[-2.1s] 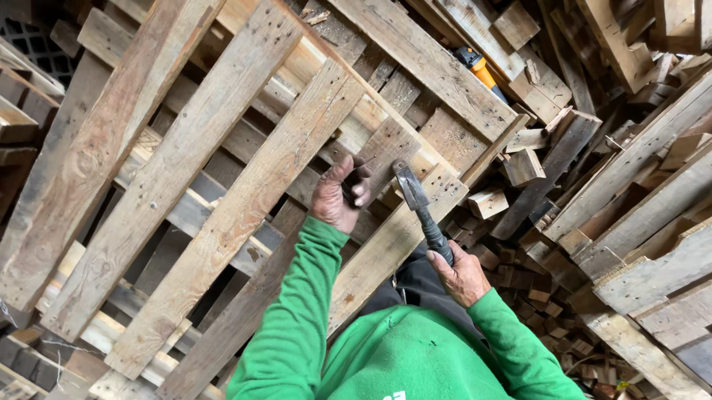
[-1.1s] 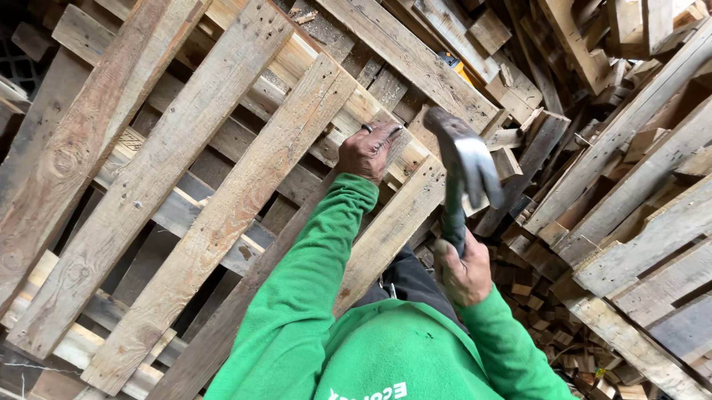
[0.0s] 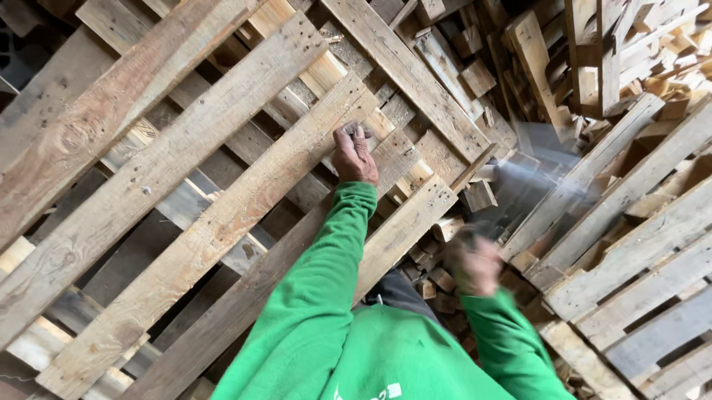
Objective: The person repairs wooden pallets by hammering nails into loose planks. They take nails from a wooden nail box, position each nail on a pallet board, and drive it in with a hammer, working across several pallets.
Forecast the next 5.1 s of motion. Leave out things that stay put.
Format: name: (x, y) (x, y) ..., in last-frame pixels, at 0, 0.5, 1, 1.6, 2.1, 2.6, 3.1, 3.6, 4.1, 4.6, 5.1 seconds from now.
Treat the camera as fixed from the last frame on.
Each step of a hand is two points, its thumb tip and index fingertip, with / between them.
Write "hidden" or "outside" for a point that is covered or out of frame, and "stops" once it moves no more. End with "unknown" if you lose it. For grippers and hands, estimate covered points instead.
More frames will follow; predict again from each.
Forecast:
claw hammer with dark grip: (514, 206) (573, 243) (436, 210) (426, 216) (437, 195) (442, 189) (432, 191) (475, 187) (430, 207) (380, 180) (388, 205)
steel nail: hidden hidden (363, 128) (388, 135) (397, 140) (409, 152) (409, 152) (409, 152) hidden hidden hidden
steel nail: hidden hidden hidden hidden hidden hidden hidden hidden hidden (308, 157) (322, 135)
left hand: (359, 125)/(358, 121) (369, 126)/(364, 116) (365, 125)/(366, 121) (395, 140)/(390, 129) (401, 144)/(399, 133) (354, 136)/(354, 123) (351, 127)/(350, 117) (353, 132)/(351, 123) (310, 160)/(316, 149) (286, 153)/(294, 145) (310, 134)/(307, 140)
right hand: (477, 228)/(467, 241) (488, 229)/(476, 237) (431, 240)/(428, 251) (422, 252)/(420, 261) (436, 228)/(433, 237) (449, 214)/(445, 218) (451, 208)/(446, 225) (463, 207)/(455, 216) (433, 241)/(431, 248) (395, 215)/(405, 218) (400, 232)/(405, 231)

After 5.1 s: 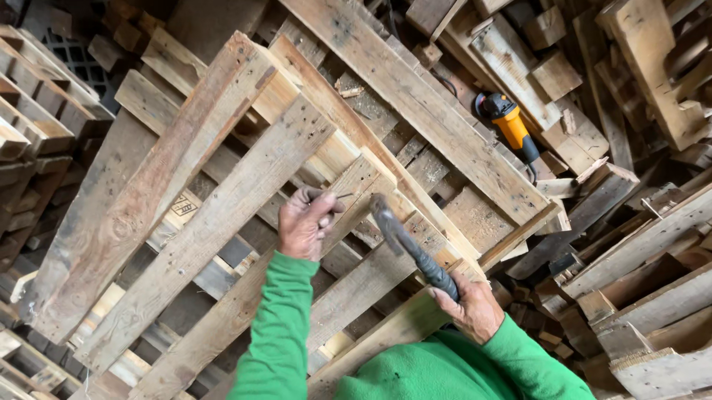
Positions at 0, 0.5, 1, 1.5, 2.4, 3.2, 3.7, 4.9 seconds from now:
claw hammer with dark grip: (421, 256) (452, 240) (470, 208) (683, 376) (496, 169) (463, 206) (452, 218) (497, 210)
steel nail: (344, 196) (350, 172) (373, 153) (386, 149) hidden hidden hidden hidden
steel nail: hidden hidden hidden hidden hidden (330, 169) (352, 180) (380, 161)
left hand: (330, 197)/(329, 200) (355, 172)/(352, 170) (377, 157)/(372, 148) (337, 143)/(338, 123) (328, 139)/(315, 125) (312, 159)/(323, 152) (342, 176)/(356, 178) (384, 160)/(379, 144)
right hand: (430, 292)/(439, 284) (453, 280)/(454, 276) (462, 265)/(463, 264) (665, 366)/(590, 330) (522, 229)/(521, 242) (455, 248)/(458, 255) (445, 256)/(449, 262) (503, 270)/(495, 259)

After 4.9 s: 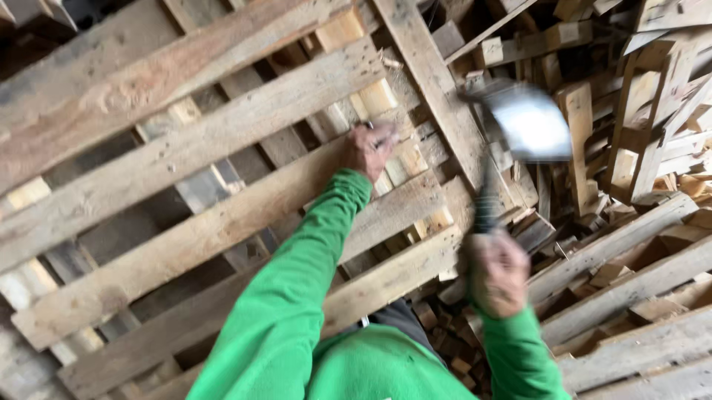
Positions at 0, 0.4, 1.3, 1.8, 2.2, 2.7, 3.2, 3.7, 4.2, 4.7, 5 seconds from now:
claw hammer with dark grip: (487, 191) (437, 201) (467, 196) (483, 193) (441, 162) (393, 161) (396, 182) (415, 153) (465, 94) (427, 95) (423, 104)
steel nail: (389, 136) (395, 137) (407, 140) hidden hidden hidden hidden hidden hidden hidden hidden
steel nail: hidden hidden hidden hidden (329, 133) (301, 106) (329, 63) (354, 54) (362, 57) (365, 65) (367, 71)
left hand: (393, 136)/(395, 119) (353, 122)/(346, 108) (358, 118)/(356, 112) (327, 119)/(329, 120) (321, 120)/(318, 109) (291, 109)/(294, 99) (331, 72)/(328, 65) (356, 67)/(352, 54) (356, 60)/(348, 34) (306, 51)/(266, 11) (313, 65)/(277, 18)
right hand: (483, 241)/(474, 235) (461, 226)/(453, 239) (656, 254)/(614, 255) (461, 232)/(457, 243) (437, 205)/(434, 216) (402, 195)/(412, 199) (405, 214)/(411, 220) (420, 188)/(419, 197) (476, 141)/(460, 155) (444, 121)/(444, 144) (535, 104)/(515, 120)

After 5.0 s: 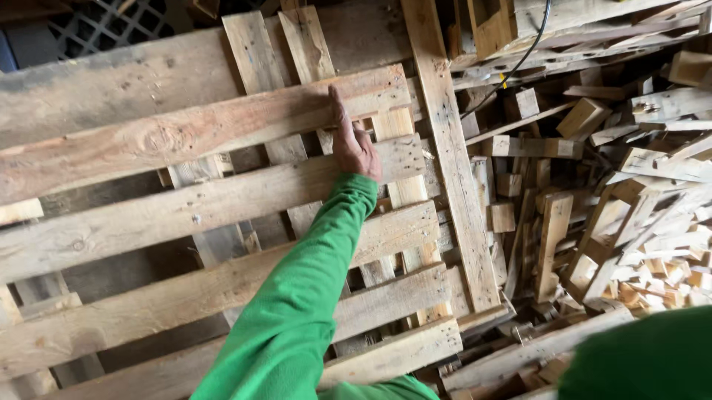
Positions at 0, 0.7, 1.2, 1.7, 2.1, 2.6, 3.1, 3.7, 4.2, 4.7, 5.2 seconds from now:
claw hammer with dark grip: (448, 203) (434, 211) (383, 241) (383, 250) (390, 252) (407, 235) hidden hidden hidden hidden hidden
left hand: (349, 131)/(332, 87) (338, 119)/(325, 88) (333, 126)/(322, 91) (333, 225)/(324, 209) (361, 224)/(334, 211) (390, 192)/(353, 176) (261, 281)/(262, 275) outside outside outside outside
right hand: (557, 251)/(535, 255) (449, 238)/(440, 255) (399, 286)/(415, 282) (404, 197)/(413, 205) (417, 197)/(407, 188) (455, 190)/(453, 182) (312, 312)/(301, 305) outside outside outside outside

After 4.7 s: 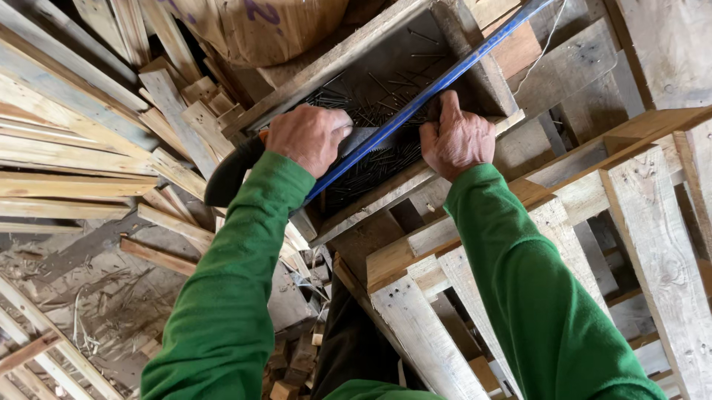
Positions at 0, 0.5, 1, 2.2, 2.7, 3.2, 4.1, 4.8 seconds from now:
hand saw with orange and black handle: (306, 144) (296, 121) (280, 111) (288, 103) stops
bunch of nails: hidden hidden hidden hidden (403, 108) (391, 122) (380, 126) (365, 140)
left hand: (346, 130)/(344, 131) (297, 111)/(295, 106) (317, 97)/(310, 83) (396, 121)/(411, 87) (391, 117)/(398, 109) (383, 128)/(386, 114) (366, 116)/(377, 122) (330, 113)/(362, 111)
right hand: (433, 123)/(443, 109) (430, 121)/(439, 106) (407, 136)/(440, 102) (420, 134)/(439, 106) (410, 137)/(412, 121) (409, 127)/(412, 120) (383, 141)/(383, 137) (380, 136)/(379, 133)

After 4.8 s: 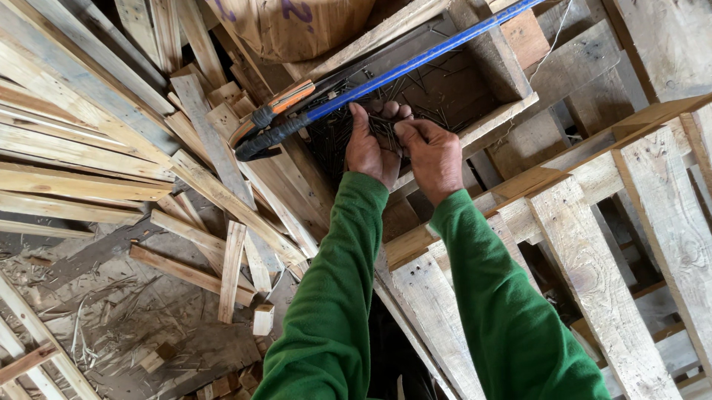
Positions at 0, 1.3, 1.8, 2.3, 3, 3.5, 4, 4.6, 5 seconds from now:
bunch of nails: (384, 131) (413, 164) (538, 339) outside (664, 387) outside outside (704, 386) outside
left hand: (351, 106)/(381, 105) (393, 119)/(412, 125) (565, 329)/(545, 339) outside (677, 389)/(666, 385) outside outside outside outside
right hand: (399, 126)/(398, 125) (427, 179)/(425, 173) (555, 369)/(552, 359) outside outside outside outside outside outside

